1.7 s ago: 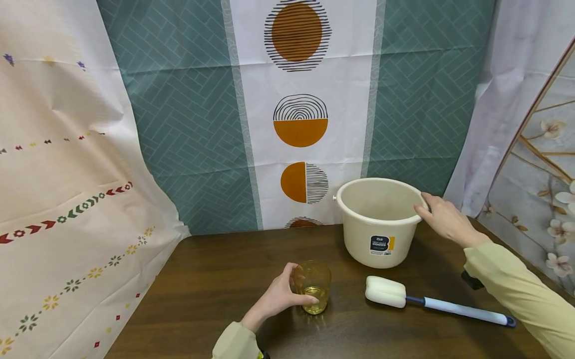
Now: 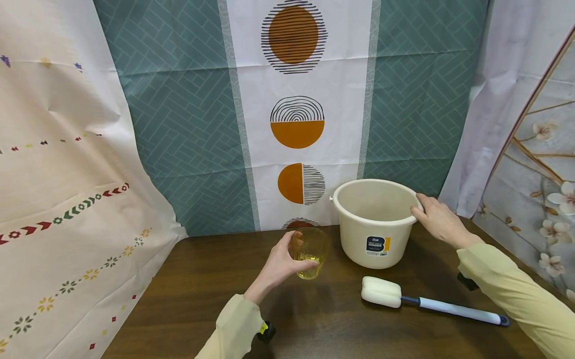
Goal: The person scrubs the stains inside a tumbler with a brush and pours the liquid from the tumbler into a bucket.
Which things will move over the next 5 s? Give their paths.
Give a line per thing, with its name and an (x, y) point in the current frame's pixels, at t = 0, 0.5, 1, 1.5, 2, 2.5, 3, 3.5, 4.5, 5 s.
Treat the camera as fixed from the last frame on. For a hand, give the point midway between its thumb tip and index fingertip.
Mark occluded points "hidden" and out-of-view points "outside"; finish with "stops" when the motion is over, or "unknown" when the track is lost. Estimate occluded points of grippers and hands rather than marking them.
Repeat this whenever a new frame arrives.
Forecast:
amber glass tumbler: (308, 252) (313, 237) (316, 222) (321, 202) (324, 193) (326, 187) (326, 187) stops
left hand: (307, 249) (312, 231) (316, 215) (318, 195) (323, 187) (326, 186) (328, 187) (332, 184) (333, 186) (337, 186)

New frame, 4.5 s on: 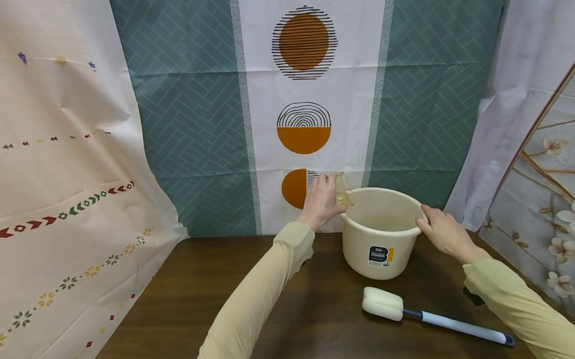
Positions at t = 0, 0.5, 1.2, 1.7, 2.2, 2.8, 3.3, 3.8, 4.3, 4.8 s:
amber glass tumbler: (333, 191) (336, 191) (341, 190) (345, 191) (350, 186) (325, 187) (320, 197) (316, 219) (317, 252) (319, 280)
left hand: (338, 192) (342, 192) (349, 191) (357, 184) (357, 184) (327, 185) (319, 195) (313, 214) (313, 248) (314, 276)

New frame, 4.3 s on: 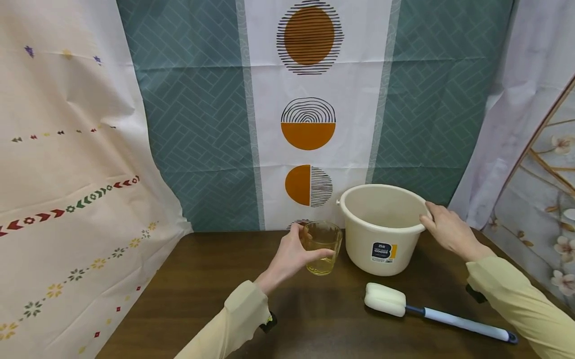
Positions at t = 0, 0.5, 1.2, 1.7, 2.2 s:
amber glass tumbler: (321, 248) (322, 276) (319, 299) stops
left hand: (317, 244) (317, 272) (314, 294) (312, 296) (310, 298)

